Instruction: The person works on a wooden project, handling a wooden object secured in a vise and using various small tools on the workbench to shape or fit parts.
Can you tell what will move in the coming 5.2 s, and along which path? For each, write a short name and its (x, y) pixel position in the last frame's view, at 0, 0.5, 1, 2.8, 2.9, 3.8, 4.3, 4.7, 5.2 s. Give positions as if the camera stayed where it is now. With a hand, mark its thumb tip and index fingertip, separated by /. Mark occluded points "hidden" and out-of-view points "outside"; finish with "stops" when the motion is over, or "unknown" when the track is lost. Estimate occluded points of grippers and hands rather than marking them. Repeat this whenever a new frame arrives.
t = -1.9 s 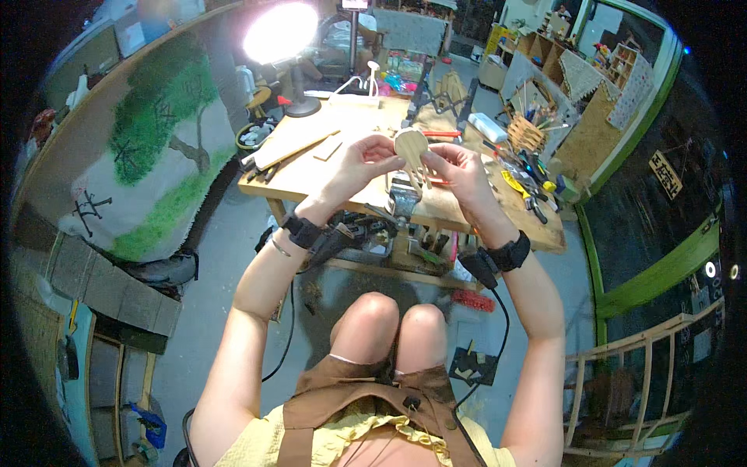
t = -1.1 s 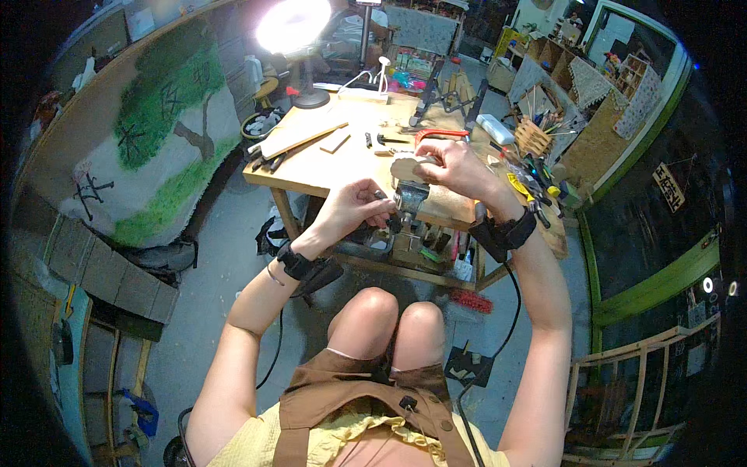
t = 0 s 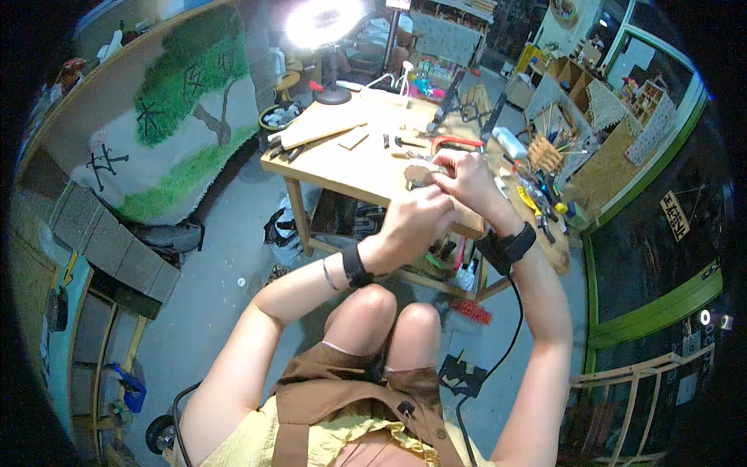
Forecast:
jellyfish-shaped wooden cutout: (420, 174) (419, 174) (420, 175) (436, 184) (434, 182) (431, 184) (436, 185) (429, 184) (436, 187)
left hand: (454, 216)/(452, 211) (455, 232)/(446, 227) (456, 232)/(406, 196) (413, 233)/(418, 203) (412, 231)/(416, 202) (410, 227)/(411, 203) (410, 229)/(415, 187) (411, 237)/(412, 169) (428, 224)/(425, 169)
right hand: (431, 176)/(435, 168) (430, 179)/(435, 168) (433, 181)/(439, 168) (454, 205)/(465, 168) (457, 212)/(469, 178) (422, 239)/(418, 234) (414, 231)/(416, 224) (424, 234)/(422, 232) (416, 225)/(416, 223)

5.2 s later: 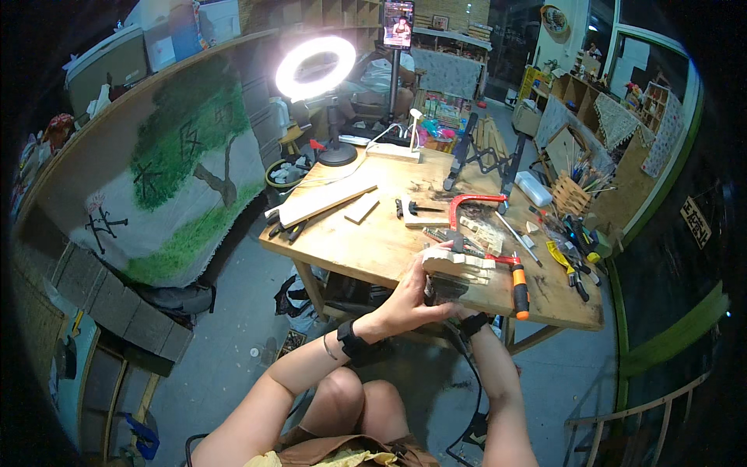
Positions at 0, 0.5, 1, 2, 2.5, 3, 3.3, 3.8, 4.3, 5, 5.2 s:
left hand: (450, 309)/(443, 245) (454, 312)/(451, 248) (451, 314)/(450, 248) (453, 313)/(451, 247) (452, 311)/(453, 252) (450, 308)/(452, 244) (452, 307)/(452, 244) (450, 305)/(452, 246) (448, 306)/(449, 245) (439, 295)/(441, 256) (449, 297)/(453, 251)
right hand: (434, 292)/(434, 288) (436, 295)/(437, 292) (448, 322)/(442, 315) (437, 297)/(428, 288) (442, 293)/(431, 285) (457, 299)/(445, 285) (458, 300)/(446, 291) (452, 305)/(432, 292) (442, 296)/(428, 287) (440, 297)/(426, 285) (444, 300)/(432, 290)

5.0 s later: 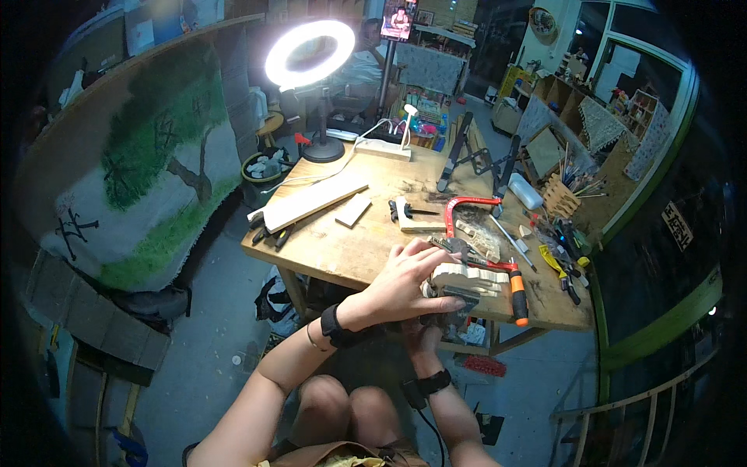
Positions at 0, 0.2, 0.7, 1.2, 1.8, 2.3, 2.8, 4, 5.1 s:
metal vise handle: hidden hidden hidden hidden hidden hidden (466, 363) (455, 337) (455, 337)
left hand: (452, 306)/(454, 264) (464, 310)/(468, 261) (461, 315)/(470, 272) (459, 303)/(470, 273) (464, 300)/(464, 277) (461, 302)/(466, 274) (425, 299)/(434, 269) (252, 339)/(217, 274) (441, 325)/(462, 241)
right hand: (441, 302)/(425, 288) (445, 305)/(431, 293) (445, 305)/(433, 295) (439, 307)/(429, 296) (435, 309)/(428, 299) (435, 313)/(429, 303) (465, 372)/(469, 354) (578, 383)/(581, 388) (495, 350)/(560, 295)

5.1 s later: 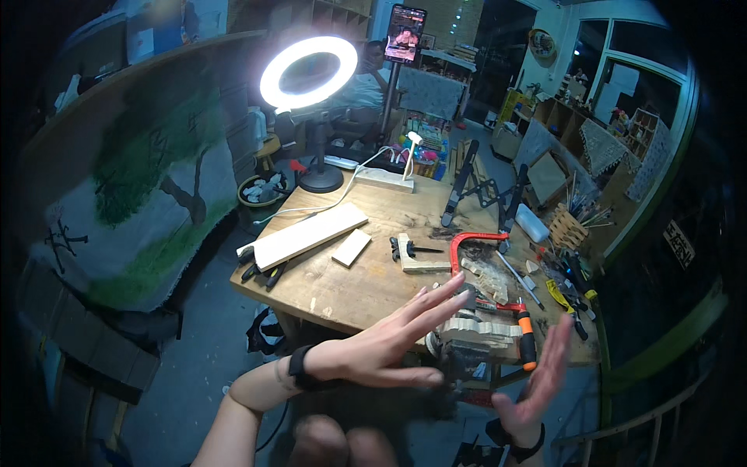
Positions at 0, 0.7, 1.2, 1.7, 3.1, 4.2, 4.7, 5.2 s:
jellyfish-shaped wooden cutout: (480, 333) (480, 335) (481, 335) (480, 335) (474, 321) hidden (458, 303) (456, 306)
left hand: (438, 380)/(463, 291) (452, 361)/(478, 324) (450, 352)/(477, 325) (451, 353)/(476, 326) (453, 323)/(470, 306) (472, 293)/(464, 288) (446, 295)/(441, 295) (449, 295)/(446, 303)
right hand: (497, 401)/(567, 342) (477, 372)/(491, 332) (476, 369)/(483, 337) (475, 369)/(481, 343) (464, 350)/(465, 329) (458, 334)/(482, 292) (444, 339)/(478, 294) (440, 345)/(475, 295)

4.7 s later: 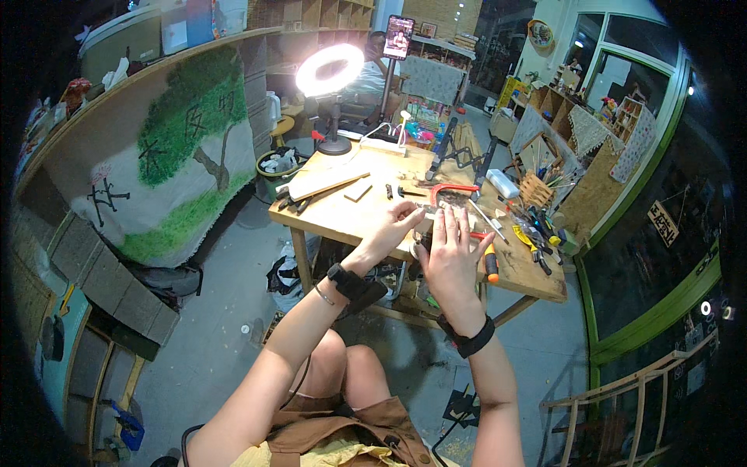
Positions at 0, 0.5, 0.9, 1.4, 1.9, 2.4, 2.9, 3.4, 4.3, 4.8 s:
L-shaped wood offcut: (403, 197) (403, 197) (403, 197) (403, 197) (403, 197) (403, 197) (406, 197) (414, 190) (414, 181) (414, 181)
left hand: (422, 214)/(420, 218) (423, 212)/(423, 221) (401, 220)/(402, 220) (412, 228)/(418, 221) (419, 246)/(418, 228) (400, 260)/(405, 253) (397, 203)/(390, 186) (389, 213)/(395, 186) (396, 179)/(402, 157) (378, 201)/(383, 182)
right hand: (421, 243)/(442, 209) (419, 248)/(441, 211) (409, 248)/(426, 208) (409, 255)/(427, 209) (438, 266)/(449, 213) (495, 286)/(511, 251) (498, 295)/(510, 267) (490, 285)/(517, 266) stops

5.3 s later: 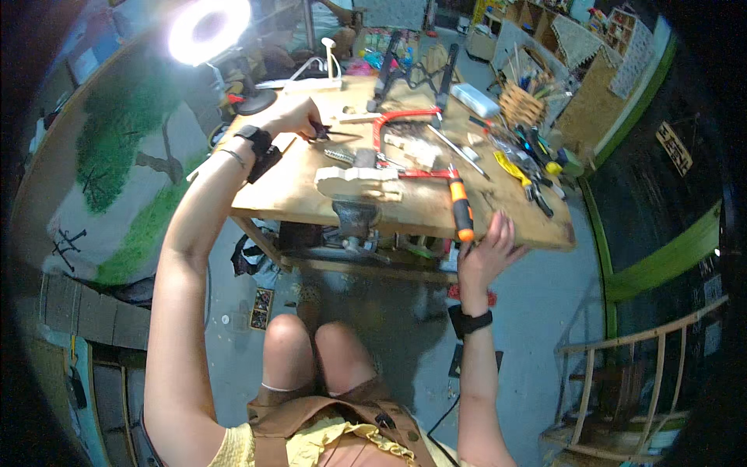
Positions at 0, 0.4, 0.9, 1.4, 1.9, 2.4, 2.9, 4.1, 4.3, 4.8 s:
small black brush: (322, 132) (330, 127) (324, 109) (306, 86) (313, 96) (319, 104) (323, 111) (312, 108) stops
left hand: (314, 139)/(321, 124) (323, 130)/(326, 125) (327, 112)/(324, 114) (312, 99)/(309, 93) (308, 85)/(307, 88) (321, 99)/(322, 99) (314, 110)/(316, 104) (310, 176)/(333, 128) (339, 188)/(350, 156) (319, 209)/(333, 187)
right hand: (469, 236)/(499, 214) (477, 236)/(505, 215) (478, 236)/(505, 215) (481, 242)/(508, 218) (485, 238)/(510, 221) (480, 235)/(507, 222) (480, 238)/(510, 224) (506, 228)/(504, 203) (509, 185)/(509, 154) (423, 169)/(444, 156)

